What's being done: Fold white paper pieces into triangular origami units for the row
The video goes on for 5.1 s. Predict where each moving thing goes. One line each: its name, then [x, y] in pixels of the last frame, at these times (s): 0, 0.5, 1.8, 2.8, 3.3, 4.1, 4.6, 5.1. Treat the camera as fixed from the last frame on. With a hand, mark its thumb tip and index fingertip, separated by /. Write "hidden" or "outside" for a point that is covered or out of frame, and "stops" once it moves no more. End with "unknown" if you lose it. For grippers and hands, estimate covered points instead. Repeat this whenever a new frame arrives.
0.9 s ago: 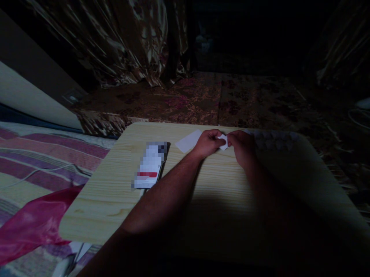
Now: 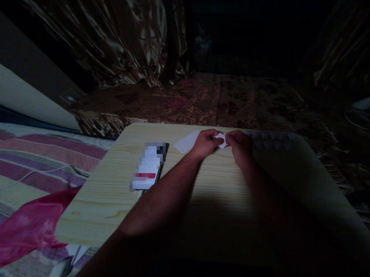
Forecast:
left hand: [224, 141]/[222, 140] [226, 141]/[222, 140] [225, 138]/[223, 132] [224, 138]/[222, 136] [223, 140]/[223, 135] [221, 138]/[220, 136] [224, 137]/[221, 136] [224, 136]/[219, 130]
right hand: [226, 135]/[226, 137] [225, 137]/[225, 139] [225, 136]/[228, 128] [224, 139]/[226, 137] [225, 138]/[226, 136] [225, 139]/[223, 137] [225, 139]/[223, 137] [224, 138]/[227, 134]

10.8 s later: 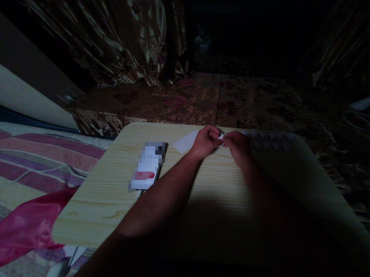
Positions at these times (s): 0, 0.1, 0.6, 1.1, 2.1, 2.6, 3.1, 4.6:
left hand: [225, 143]/[218, 134] [226, 144]/[218, 135] [226, 144]/[219, 135] [228, 145]/[220, 137] [227, 144]/[221, 138] [224, 137]/[221, 136] [222, 136]/[220, 136] [221, 139]/[219, 139]

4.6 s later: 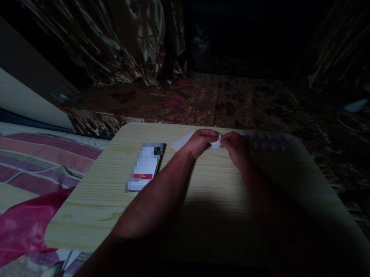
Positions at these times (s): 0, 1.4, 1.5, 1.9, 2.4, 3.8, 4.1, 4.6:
small folded white paper piece: [217, 142] [218, 143] [218, 143] [218, 142] [219, 140] [218, 142] [220, 134] [219, 134]
left hand: [219, 140]/[218, 139] [221, 139]/[218, 139] [222, 139]/[219, 139] [221, 138]/[217, 138] [223, 138]/[219, 135] [222, 137]/[219, 137] [223, 141]/[218, 130] [219, 135]/[216, 128]
right hand: [221, 139]/[221, 141] [222, 139]/[222, 141] [222, 139]/[222, 141] [221, 138]/[221, 138] [221, 137]/[222, 140] [221, 139]/[222, 141] [225, 135]/[225, 137] [227, 132]/[225, 137]

